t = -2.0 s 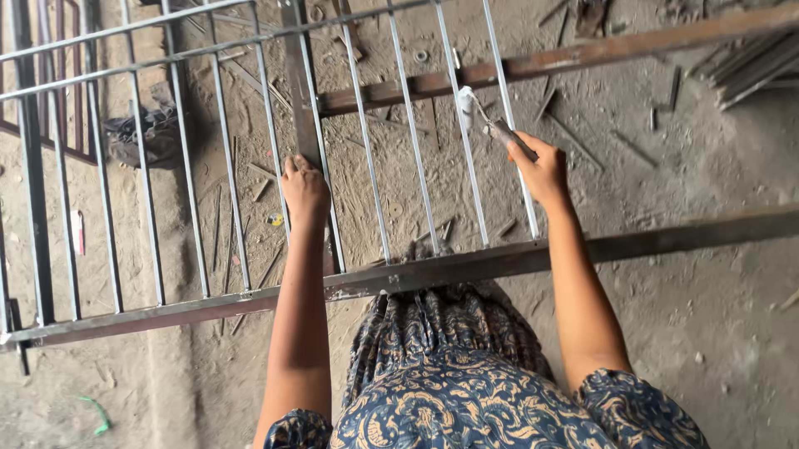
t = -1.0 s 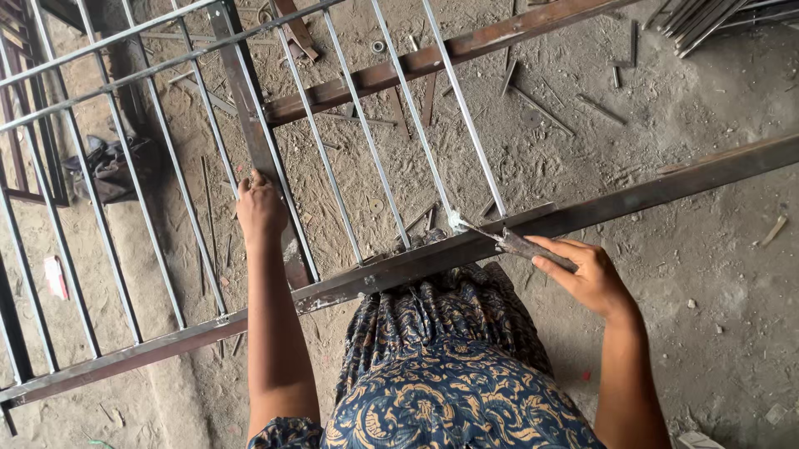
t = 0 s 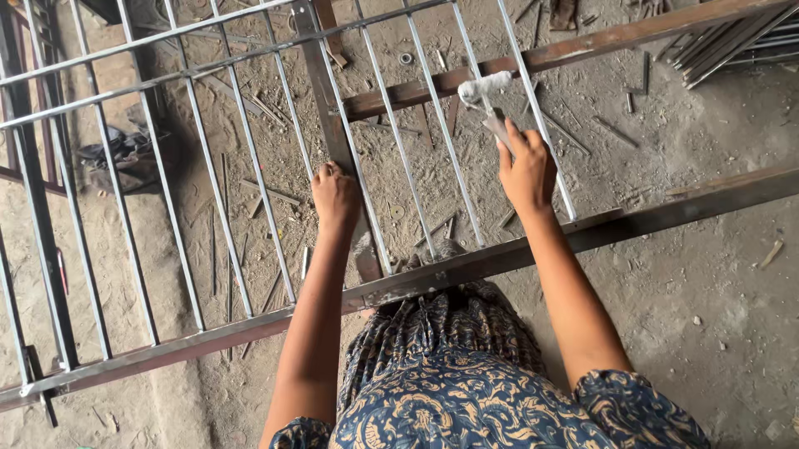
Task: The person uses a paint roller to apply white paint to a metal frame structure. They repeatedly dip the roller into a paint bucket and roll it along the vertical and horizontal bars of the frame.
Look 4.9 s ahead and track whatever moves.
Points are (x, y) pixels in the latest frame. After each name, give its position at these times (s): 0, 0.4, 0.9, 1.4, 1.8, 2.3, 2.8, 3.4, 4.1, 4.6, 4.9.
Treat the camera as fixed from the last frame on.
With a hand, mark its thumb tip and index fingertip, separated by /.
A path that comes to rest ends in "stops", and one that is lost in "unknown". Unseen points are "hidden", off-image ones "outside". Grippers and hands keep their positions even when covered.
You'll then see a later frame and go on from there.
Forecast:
small paint roller: (493, 117) (527, 226) (520, 267) (496, 166) (483, 129) (510, 201) (481, 112) (534, 248) (520, 261) (495, 183) (474, 121)
left hand: (344, 186)/(346, 198) (341, 184)/(338, 174) (350, 182)/(345, 183) (352, 182)/(348, 184) (354, 180)/(351, 183) (350, 180)/(348, 187) (351, 181)/(346, 184) (351, 183)/(346, 186) (344, 179)/(345, 188) (337, 181)/(338, 173) (337, 176)/(326, 166)
right hand: (502, 144)/(508, 122) (541, 255)/(553, 236) (519, 298)/(528, 284) (500, 191)/(513, 182) (489, 146)/(489, 147) (516, 233)/(523, 220) (490, 132)/(493, 129) (550, 280)/(551, 271) (546, 292)/(549, 270) (517, 207)/(515, 190) (493, 145)/(491, 132)

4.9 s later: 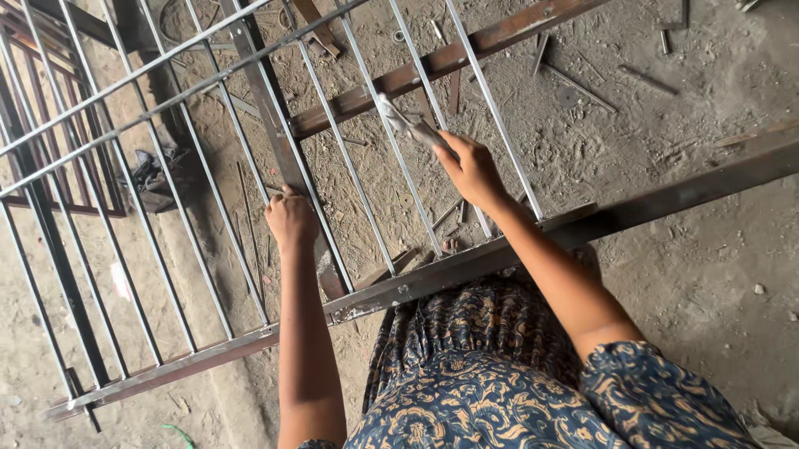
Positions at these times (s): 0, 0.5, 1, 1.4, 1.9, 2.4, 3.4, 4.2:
small paint roller: (415, 127) (451, 178) (488, 275) (437, 234) (370, 149) (395, 281) (421, 304) (374, 150)
left hand: (293, 197)/(285, 187) (289, 206)/(293, 204) (295, 195)/(301, 197) (291, 207)/(296, 215) (304, 205)/(299, 200) (313, 198)/(308, 197) (314, 201)/(306, 184) (303, 203)/(301, 189)
right hand: (437, 151)/(437, 136) (477, 197)/(470, 180) (521, 300)/(510, 269) (453, 268)/(453, 239) (390, 179)/(387, 152) (398, 316)/(408, 293) (419, 342)/(428, 327) (382, 173)/(384, 168)

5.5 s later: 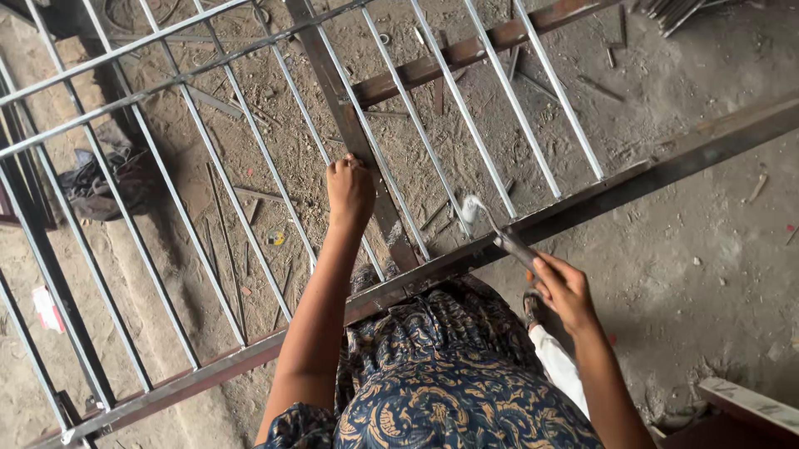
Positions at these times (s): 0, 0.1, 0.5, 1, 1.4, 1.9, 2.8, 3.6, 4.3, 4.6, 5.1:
small paint roller: (502, 237) (492, 220) (450, 130) (457, 134) (501, 222) (510, 249) (463, 226) (413, 113) (502, 240) (511, 209) (497, 192)
right hand: (539, 264)/(531, 252) (527, 243)/(517, 233) (480, 143)/(474, 140) (489, 152)/(482, 146) (543, 243)/(532, 231) (540, 281)/(539, 255) (479, 265)/(482, 236) (425, 143)/(431, 118) (532, 273)/(531, 251) (545, 255)/(527, 239) (532, 240)/(510, 236)

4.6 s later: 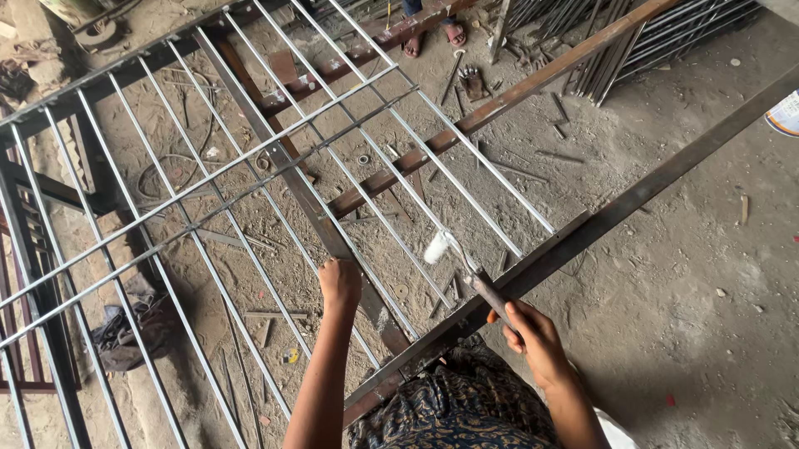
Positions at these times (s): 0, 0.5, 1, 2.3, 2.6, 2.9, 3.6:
small paint roller: (472, 274) (453, 263) (418, 234) outside outside outside outside
left hand: (349, 270)/(346, 275) (344, 272)/(348, 273) (231, 384)/(223, 364) outside outside outside outside
right hand: (511, 309)/(494, 299) (494, 298)/(476, 299) (456, 268)/(431, 264) outside outside outside outside

